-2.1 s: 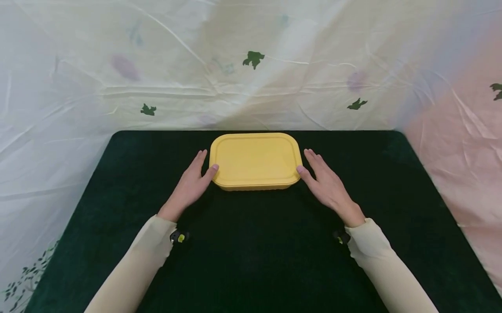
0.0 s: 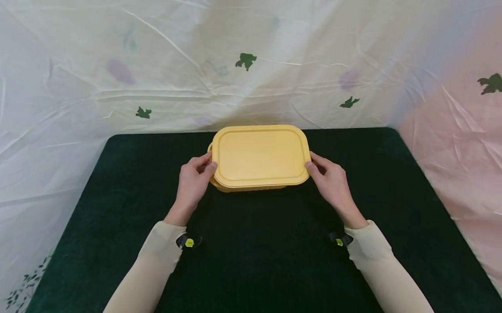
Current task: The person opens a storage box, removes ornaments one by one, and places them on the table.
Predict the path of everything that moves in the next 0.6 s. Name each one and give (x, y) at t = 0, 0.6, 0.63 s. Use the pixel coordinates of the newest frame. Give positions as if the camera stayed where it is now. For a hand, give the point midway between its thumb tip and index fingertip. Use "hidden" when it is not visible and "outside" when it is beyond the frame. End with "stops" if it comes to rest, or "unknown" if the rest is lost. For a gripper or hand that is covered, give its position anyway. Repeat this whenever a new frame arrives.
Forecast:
yellow plastic lid: (261, 155) (278, 158) (279, 158)
left hand: (214, 156) (230, 158) (230, 158)
right hand: (308, 156) (326, 160) (326, 160)

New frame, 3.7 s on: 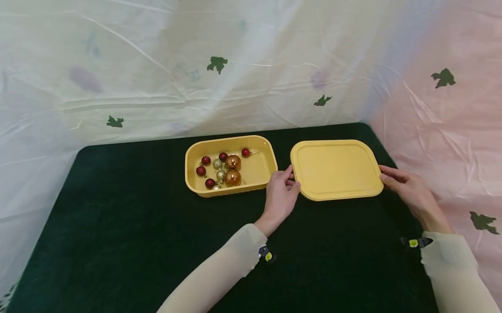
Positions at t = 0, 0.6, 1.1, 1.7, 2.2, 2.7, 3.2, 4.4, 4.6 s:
left hand: (297, 173) (298, 179) (295, 179) (294, 180) (296, 182) (300, 186) (302, 186) (276, 183) (266, 183)
right hand: (379, 170) (376, 171) (372, 171) (371, 172) (371, 173) (372, 173) (375, 173) (339, 167) (324, 168)

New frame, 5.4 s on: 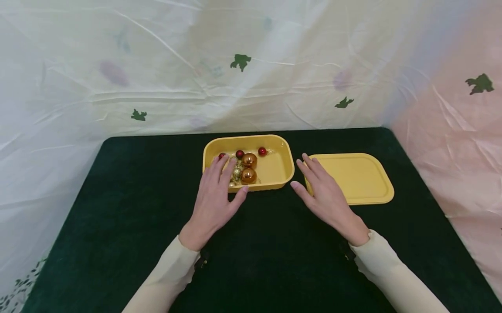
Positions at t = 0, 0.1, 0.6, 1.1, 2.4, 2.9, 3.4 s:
left hand: (242, 173) (242, 171) (242, 161) (247, 154) (253, 158) (251, 153) (241, 157)
right hand: (295, 172) (292, 171) (286, 163) (284, 160) unknown

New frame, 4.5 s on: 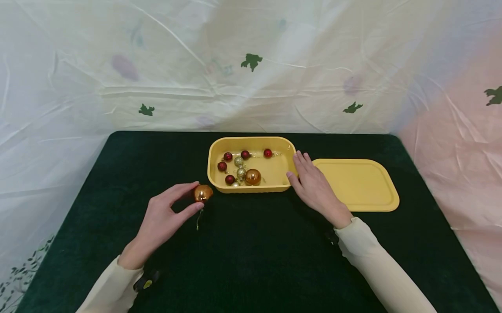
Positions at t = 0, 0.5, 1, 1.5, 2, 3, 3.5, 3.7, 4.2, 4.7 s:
large shiny orange bauble: (203, 194) (195, 199) stops
large shiny orange bauble: (253, 177) (253, 177) (253, 177) (253, 177) (253, 177) (253, 177) (253, 176) (254, 172) (242, 167) (223, 171)
left hand: (202, 193) (195, 196) (193, 196) (197, 188) (234, 174) (258, 172) (257, 175) (257, 171) (244, 165) (222, 170)

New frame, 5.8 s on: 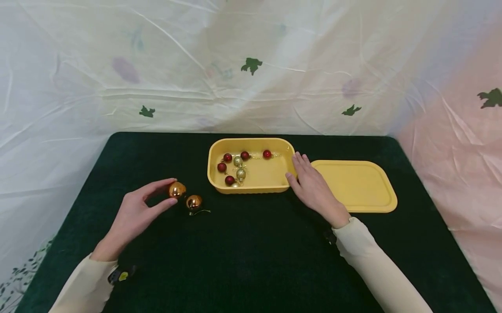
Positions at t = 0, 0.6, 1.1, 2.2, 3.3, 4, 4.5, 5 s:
large shiny orange bauble: (177, 191) (173, 201) stops
left hand: (177, 189) (172, 199) (173, 202) (199, 180) (235, 167) (244, 168) (246, 170) (246, 173)

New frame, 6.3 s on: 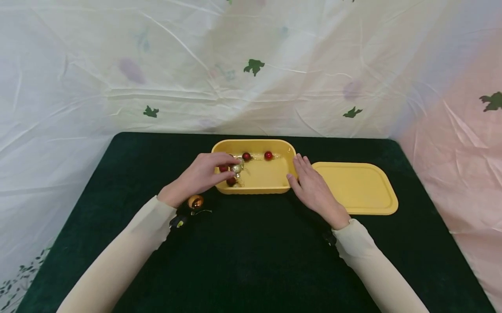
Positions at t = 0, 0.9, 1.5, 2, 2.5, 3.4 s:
small pale gold bauble: (236, 169) (223, 189) (216, 202) stops
left hand: (238, 169) (223, 189) (217, 201) (217, 204) (218, 204) (212, 195)

